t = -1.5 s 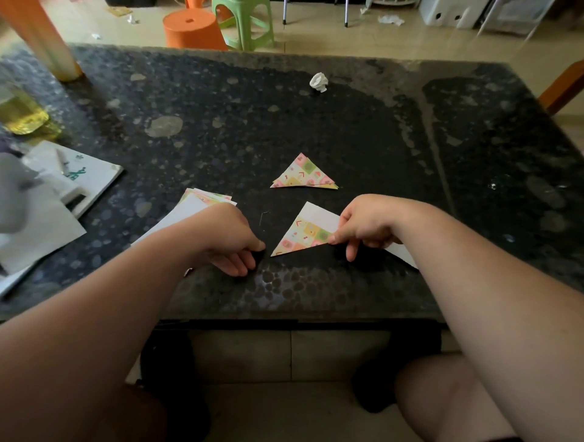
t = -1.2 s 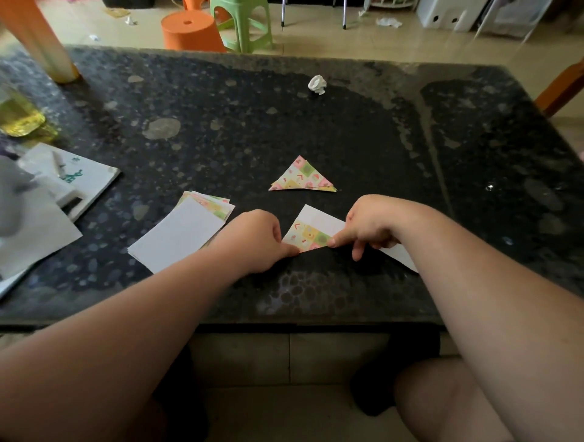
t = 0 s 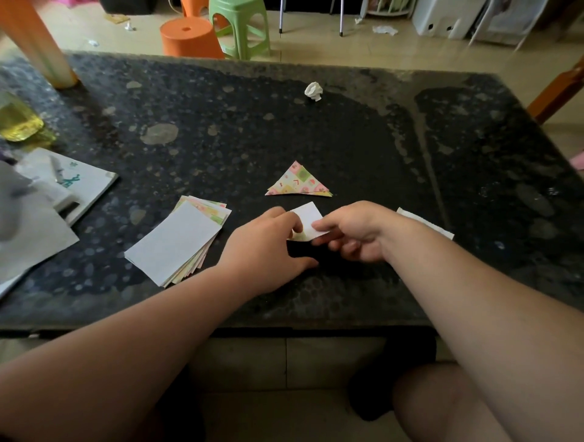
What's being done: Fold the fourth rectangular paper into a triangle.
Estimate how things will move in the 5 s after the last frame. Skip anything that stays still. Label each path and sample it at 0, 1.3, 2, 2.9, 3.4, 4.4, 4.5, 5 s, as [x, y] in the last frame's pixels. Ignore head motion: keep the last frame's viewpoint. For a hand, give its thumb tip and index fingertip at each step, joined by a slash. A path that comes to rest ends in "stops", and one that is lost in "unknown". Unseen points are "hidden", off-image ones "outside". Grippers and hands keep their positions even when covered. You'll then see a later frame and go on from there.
patterned origami paper with white back: [305, 223] [296, 237] [293, 236] stops
left hand: [316, 257]/[301, 231] [284, 288]/[298, 253] [275, 284]/[297, 260] [292, 306]/[303, 252] [294, 304]/[302, 251] [296, 295]/[303, 249] stops
right hand: [315, 228]/[317, 234] [314, 261]/[312, 258] [306, 250]/[308, 254] [304, 246]/[306, 250] stops

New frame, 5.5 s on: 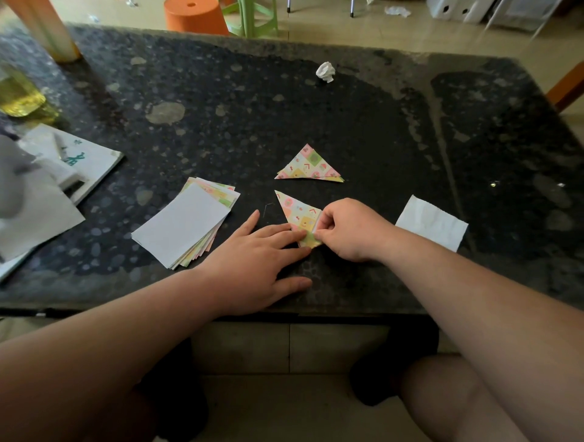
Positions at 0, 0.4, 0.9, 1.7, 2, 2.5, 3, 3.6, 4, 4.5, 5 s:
left hand: [312, 276]/[314, 242] [308, 275]/[315, 240] [310, 278]/[314, 243] [311, 268]/[312, 244] [308, 265]/[307, 262] [313, 234]/[313, 226] [314, 237]/[310, 215] stops
right hand: [314, 231]/[317, 235] [314, 231]/[315, 234] [315, 231]/[314, 235] [315, 229]/[316, 234] [315, 230]/[316, 234] [315, 230]/[315, 233] [310, 234]/[317, 229] [314, 244]/[331, 219] [328, 240]/[337, 225] [319, 240]/[328, 234] [318, 233]/[324, 242]

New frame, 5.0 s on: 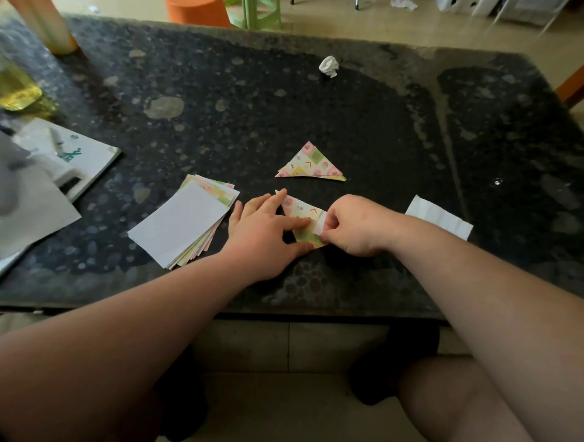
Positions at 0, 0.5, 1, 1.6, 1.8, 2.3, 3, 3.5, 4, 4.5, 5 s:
patterned origami paper with white back: [307, 220] [307, 220] [308, 219] [311, 221] [312, 222] [310, 221] [312, 221] [309, 222] [300, 228] [298, 227] [290, 233]
left hand: [317, 240]/[312, 216] [316, 240]/[317, 223] [315, 239]/[320, 230] [314, 241]/[319, 231] [312, 240]/[318, 232] [314, 239]/[320, 232] [311, 239]/[313, 215] [315, 247]/[314, 226] [317, 262]/[308, 213] [299, 254]/[290, 227] [285, 257]/[282, 228]
right hand: [319, 233]/[324, 243] [320, 232]/[325, 244] [320, 235]/[324, 242] [326, 246]/[337, 244] [334, 244]/[343, 240] [324, 244]/[338, 234] [327, 215]/[327, 194] [318, 212]/[329, 186] [301, 220]/[315, 225] [310, 211]/[307, 205] [288, 230]/[281, 224]

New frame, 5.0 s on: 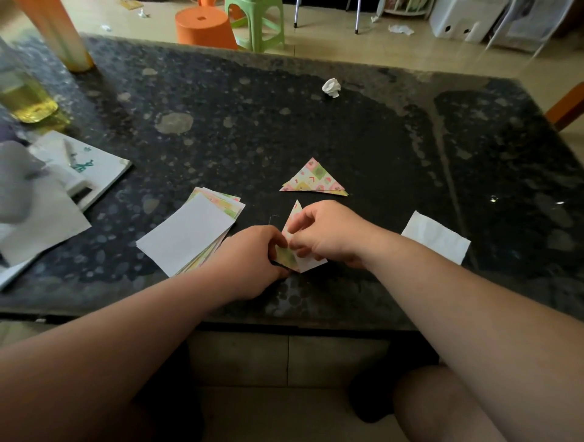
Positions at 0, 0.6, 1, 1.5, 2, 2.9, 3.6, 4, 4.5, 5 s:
patterned origami paper with white back: [295, 245] [294, 243] [292, 246] [305, 263] [307, 257] [308, 250] stops
left hand: [289, 268]/[286, 241] [290, 266]/[281, 245] [290, 267]/[280, 249] [280, 253]/[292, 249] [285, 266]/[291, 266] [286, 255]/[275, 265] [287, 249]/[276, 261] [283, 260]/[301, 251] [308, 298]/[299, 251] [303, 316]/[300, 254]
right hand: [292, 242]/[286, 236] [308, 244]/[302, 242] [290, 262]/[289, 252] [281, 255]/[290, 245] [298, 290]/[295, 269] [312, 250]/[331, 264] [319, 244]/[325, 257] [321, 247]/[323, 257] stops

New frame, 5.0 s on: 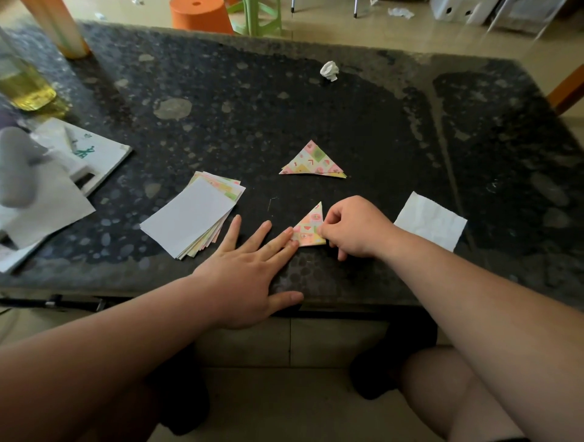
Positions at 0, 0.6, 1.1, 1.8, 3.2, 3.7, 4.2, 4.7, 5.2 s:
patterned origami paper with white back: [309, 231] [307, 229] [309, 230] [308, 228] [303, 231] [309, 231] [311, 236] [307, 226] [308, 210]
left hand: [303, 291]/[300, 233] [306, 293]/[301, 232] [305, 293]/[300, 233] [302, 241]/[301, 239] [252, 230]/[242, 238] [294, 239]/[272, 238] [295, 250]/[287, 241] [285, 222]/[299, 224] [299, 203]/[302, 207]
right hand: [322, 227]/[322, 235] [300, 242]/[316, 251] [307, 245]/[318, 244] [304, 240]/[312, 248] [304, 241]/[313, 246] [322, 245]/[335, 251] [306, 244]/[306, 212] [319, 239]/[316, 237] [330, 223]/[322, 223]

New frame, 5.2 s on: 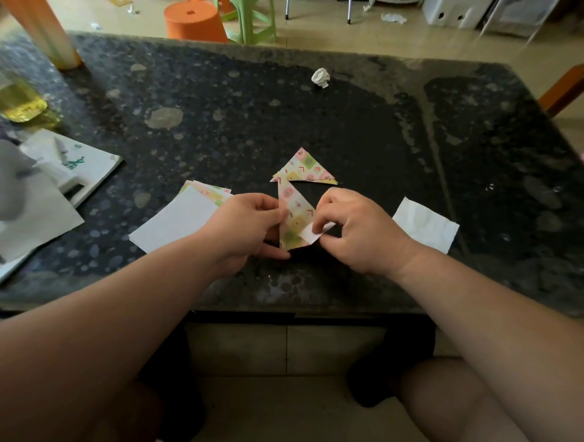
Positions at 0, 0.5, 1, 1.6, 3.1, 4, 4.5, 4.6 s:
patterned origami paper with white back: [297, 219] [302, 213] [307, 198] [305, 191] [288, 179] [296, 178] [302, 178] [311, 186]
left hand: [288, 211]/[291, 216] [290, 198]/[290, 199] [297, 210]/[291, 170] [302, 212]/[286, 198] [267, 185]/[258, 181] [279, 206]/[266, 198] [278, 202]/[275, 203] [276, 205]/[276, 202]
right hand: [320, 232]/[312, 231] [314, 212]/[320, 197] [315, 200]/[324, 183] [323, 193]/[312, 172] [308, 205]/[308, 206] [312, 192]/[324, 200] [309, 192]/[318, 181] [304, 197]/[304, 195]

